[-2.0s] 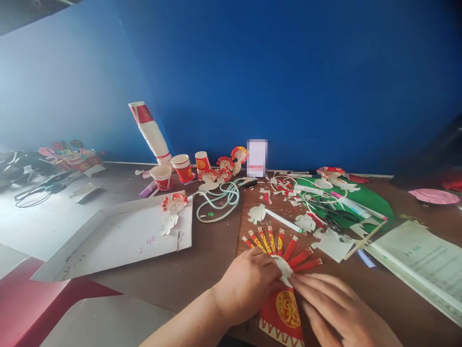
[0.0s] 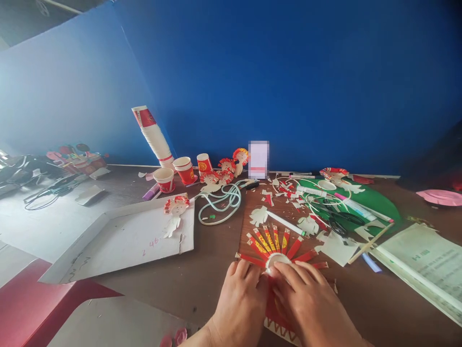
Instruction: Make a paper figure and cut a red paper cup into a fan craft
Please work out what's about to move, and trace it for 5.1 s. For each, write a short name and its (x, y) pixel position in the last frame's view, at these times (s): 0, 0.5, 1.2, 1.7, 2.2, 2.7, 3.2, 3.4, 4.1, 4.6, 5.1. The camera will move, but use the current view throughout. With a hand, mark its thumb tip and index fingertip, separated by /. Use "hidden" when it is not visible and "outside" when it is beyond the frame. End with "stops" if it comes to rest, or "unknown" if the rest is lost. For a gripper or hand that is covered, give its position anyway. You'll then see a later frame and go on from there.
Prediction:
red paper cup cut into a fan: (278, 265) (279, 267) (279, 265) (282, 264) (281, 264) (278, 259) (283, 268) (284, 268) (285, 266) (288, 263) (287, 260)
left hand: (271, 290)/(267, 289) (273, 285)/(275, 278) (276, 287)/(277, 286) (283, 285)/(287, 267) (285, 281)/(282, 263) (282, 279)/(279, 257) (283, 279)/(278, 257) (283, 279)/(278, 257) (307, 298)/(299, 279) (334, 308)/(295, 250) (320, 298)/(295, 255)
right hand: (282, 284)/(268, 273) (296, 280)/(284, 264) (298, 288)/(282, 280) (297, 299)/(277, 281) (302, 293)/(282, 280) (292, 275)/(275, 256) (313, 263)/(298, 242) (335, 248)/(324, 231) (373, 211)/(367, 206) (350, 221)/(345, 218) (349, 216)/(344, 212)

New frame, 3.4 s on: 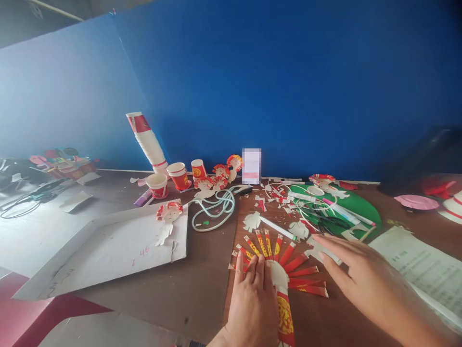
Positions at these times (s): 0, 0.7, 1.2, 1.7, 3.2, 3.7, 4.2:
red paper cup cut into a fan: (276, 273) (277, 271) (279, 267) (279, 265) (266, 226) (259, 196) (252, 187)
black-handled scissors: (323, 225) (323, 225) (323, 225) (323, 225) (340, 197) (349, 196) (305, 202)
left hand: (275, 284)/(271, 262) (298, 301)/(290, 283) (323, 311)/(286, 254) (310, 302)/(286, 259) (262, 236)/(260, 240) (264, 203)/(262, 202) (253, 194)/(252, 195)
right hand: (323, 251)/(312, 235) (355, 215)/(351, 211) (336, 224)/(332, 222) (335, 220)/(331, 216) (344, 207)/(342, 204) (345, 204)/(338, 200) (301, 215)/(312, 199)

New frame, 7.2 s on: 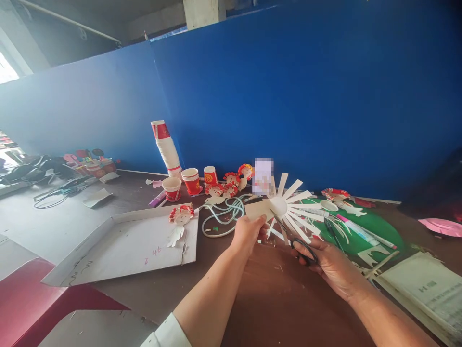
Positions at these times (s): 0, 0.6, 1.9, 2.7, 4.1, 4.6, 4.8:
red paper cup cut into a fan: (279, 206) (279, 207) (283, 208) (284, 207) (284, 225) stops
black-handled scissors: (292, 241) (294, 240) (291, 239) (289, 239) (310, 224) (323, 222) (307, 227)
left hand: (267, 216)/(268, 220) (268, 218)/(267, 223) (273, 222)/(268, 225) (276, 222)/(277, 228) (245, 208)/(245, 211) (255, 209)/(248, 204) (267, 212)/(268, 218)
right hand: (294, 242)/(291, 246) (297, 239)/(296, 244) (293, 239)/(291, 247) (289, 240)/(288, 245) (308, 233)/(306, 226) (319, 230)/(318, 218) (311, 237)/(308, 221)

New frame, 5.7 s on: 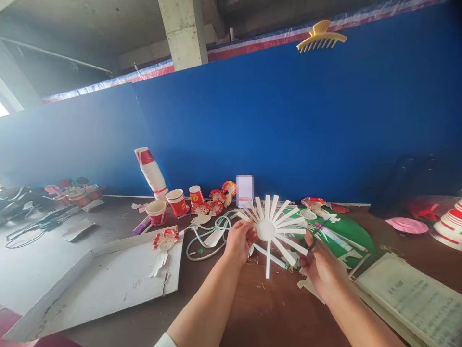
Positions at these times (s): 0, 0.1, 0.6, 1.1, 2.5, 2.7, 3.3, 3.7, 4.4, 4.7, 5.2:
red paper cup cut into a fan: (266, 229) (267, 235) (264, 230) (261, 226) (280, 235) (281, 235) (279, 234) (262, 228) (265, 224) stops
black-handled scissors: (306, 245) (306, 245) (304, 243) (305, 245) (296, 257) (297, 256) (296, 259) (291, 246) (281, 260) (279, 256) (281, 255)
left hand: (253, 217)/(248, 224) (256, 222)/(250, 229) (251, 221)/(246, 231) (247, 220)/(244, 229) (271, 235)/(267, 240) (272, 235)/(268, 240) (268, 234)/(265, 239) (256, 228)/(252, 232) stops
right hand: (301, 237)/(301, 233) (298, 239)/(296, 235) (296, 237)/(287, 234) (301, 234)/(291, 234) (287, 242)/(289, 238) (288, 241)/(290, 235) (288, 242)/(294, 236) (275, 258)/(274, 244) (273, 265)/(282, 278) (277, 255)/(274, 263) (281, 252)/(275, 258)

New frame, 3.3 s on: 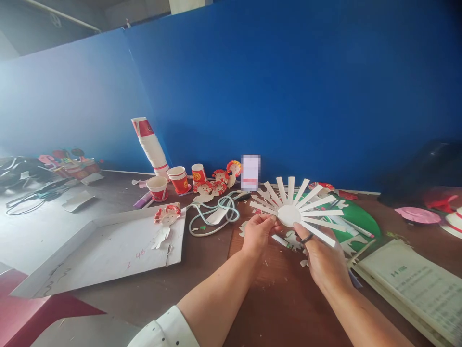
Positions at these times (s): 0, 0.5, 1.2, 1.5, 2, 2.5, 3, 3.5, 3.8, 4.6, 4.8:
red paper cup cut into a fan: (289, 215) (270, 208) (274, 205) (273, 205) (276, 207) (275, 207) (270, 202) (269, 203) (263, 199) (267, 202) (267, 204)
black-handled scissors: (304, 240) (302, 227) (289, 240) (287, 236) (288, 236) (286, 235) (283, 239) (314, 220) (294, 239) (290, 242) (291, 243)
left hand: (277, 215)/(272, 219) (263, 208)/(258, 212) (262, 206)/(258, 212) (263, 205)/(257, 213) (263, 208)/(259, 213) (261, 209)/(259, 213) (258, 208)/(256, 209) (257, 208)/(258, 203) (247, 201)/(249, 194) (250, 203)/(254, 199) (252, 204)/(256, 200)
right hand: (297, 223)/(302, 219) (285, 238)/(282, 225) (280, 245)/(288, 257) (286, 236)/(281, 243) (290, 233)/(282, 238) (286, 231)/(280, 238) (283, 241)/(279, 250) (304, 223)/(298, 214) (296, 247)/(283, 237) (292, 250)/(281, 246) (291, 251)/(283, 250)

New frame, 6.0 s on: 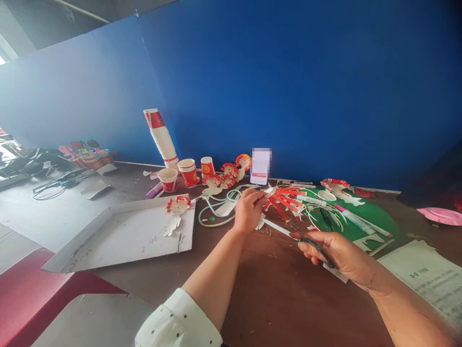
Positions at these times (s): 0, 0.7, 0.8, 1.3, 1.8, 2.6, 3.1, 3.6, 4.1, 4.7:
red paper cup cut into a fan: (281, 198) (281, 198) (281, 198) (281, 197) (280, 198) (281, 198) (281, 198) (281, 198) (274, 192) (256, 184)
black-handled scissors: (302, 237) (301, 238) (301, 237) (303, 238) (302, 239) (303, 238) (303, 238) (297, 245) (292, 253) (280, 254)
left hand: (265, 198)/(269, 195) (265, 198)/(269, 195) (265, 198)/(269, 195) (265, 198)/(269, 196) (265, 199)/(269, 196) (265, 199)/(269, 197) (265, 199)/(269, 196) (265, 199)/(268, 196) (262, 195)/(261, 192) (253, 190)/(249, 191)
right hand: (299, 247)/(298, 250) (298, 245)/(288, 239) (298, 244)/(288, 239) (301, 246)/(295, 249) (297, 244)/(300, 257) (297, 245)/(293, 247) (296, 246)/(291, 243) unknown

